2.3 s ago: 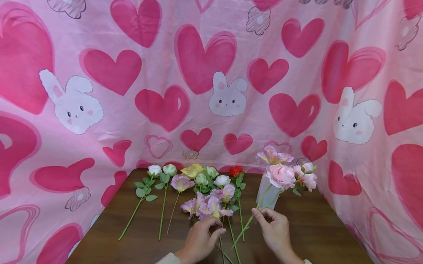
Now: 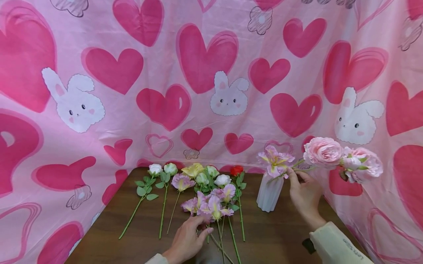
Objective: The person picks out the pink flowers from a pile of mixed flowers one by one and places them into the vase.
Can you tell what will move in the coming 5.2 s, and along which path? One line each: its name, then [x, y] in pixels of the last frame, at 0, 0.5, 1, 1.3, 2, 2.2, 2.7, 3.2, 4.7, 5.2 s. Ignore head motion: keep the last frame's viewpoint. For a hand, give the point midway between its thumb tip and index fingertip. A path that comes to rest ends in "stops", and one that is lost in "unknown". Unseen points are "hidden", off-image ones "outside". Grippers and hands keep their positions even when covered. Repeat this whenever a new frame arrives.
pink rose sprig: [327, 155] [348, 148] [347, 146] [315, 153] [291, 149] [284, 145] [270, 154] stops
left hand: [212, 231] [211, 231] [211, 231] [212, 232] [210, 232] [210, 232] [211, 233] [210, 233] [204, 229] [199, 227]
right hand: [292, 171] [301, 161] [303, 159] [291, 164] [282, 172] [280, 173] [277, 175] [279, 177] [265, 206] [261, 214]

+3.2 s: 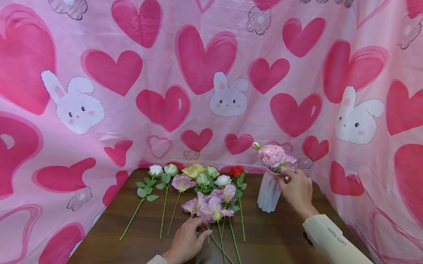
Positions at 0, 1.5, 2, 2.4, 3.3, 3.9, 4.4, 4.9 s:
left hand: [210, 234] [204, 230] [199, 228] [195, 225] [176, 214] [173, 220] stops
right hand: [279, 178] [265, 207] [261, 214] [260, 218] [259, 222] stops

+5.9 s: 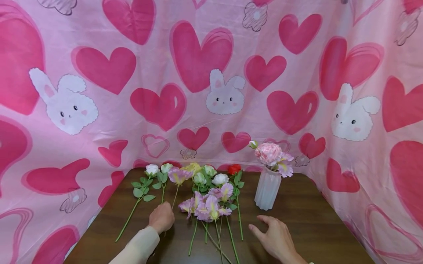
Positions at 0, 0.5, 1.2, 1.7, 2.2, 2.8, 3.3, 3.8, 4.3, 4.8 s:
pink and yellow iris: [180, 177] [188, 173] [199, 173] [208, 175] [216, 177] [228, 182] [238, 186] [246, 189] [250, 189] [254, 191]
left hand: [168, 217] [175, 215] [188, 216] [195, 219] [201, 222] [208, 227] [215, 229] [221, 232] [225, 233] [230, 234]
right hand: [254, 224] [253, 222] [254, 222] [253, 220] [252, 220] [250, 219] [247, 220] [242, 219] [238, 217] [240, 214]

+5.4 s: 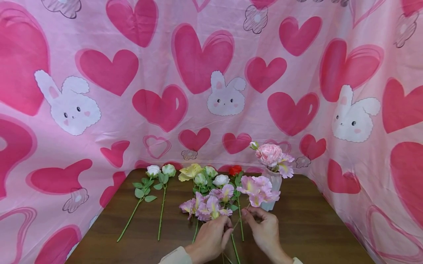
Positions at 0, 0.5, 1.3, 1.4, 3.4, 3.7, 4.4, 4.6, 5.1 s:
pink and yellow iris: [258, 192] [270, 192] [292, 185] [295, 184] hidden hidden hidden [292, 169] [291, 172]
left hand: [233, 233] [222, 230] [207, 226] [205, 225] [199, 228] stops
right hand: [244, 214] [255, 209] [276, 196] [277, 195] unknown

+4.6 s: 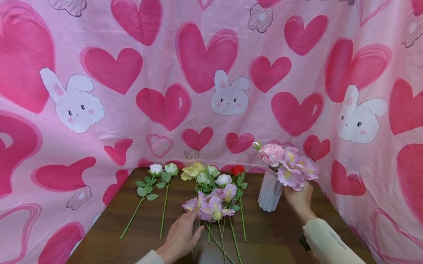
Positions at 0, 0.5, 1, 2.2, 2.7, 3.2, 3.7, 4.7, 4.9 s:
pink and yellow iris: [216, 210] [216, 210] [216, 210] [216, 210] [216, 210] [216, 210] [215, 210] [219, 197] [217, 192]
left hand: [202, 228] [202, 228] [202, 228] [208, 235] [213, 238] [220, 241] [222, 247] [214, 236] [212, 231]
right hand: [290, 182] [279, 191] [271, 200] [261, 225] [260, 233] stops

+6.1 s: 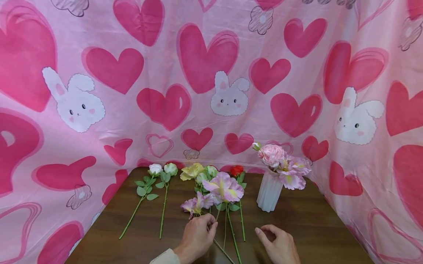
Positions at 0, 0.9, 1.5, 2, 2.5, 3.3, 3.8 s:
pink and yellow iris: [224, 190] [234, 194] [239, 197] [243, 200] [247, 202] [257, 206] [259, 208]
left hand: [216, 228] [224, 232] [228, 236] [231, 238] [235, 240] [240, 241] [240, 242]
right hand: [259, 232] [256, 234] [251, 234] [246, 234] [245, 230] stops

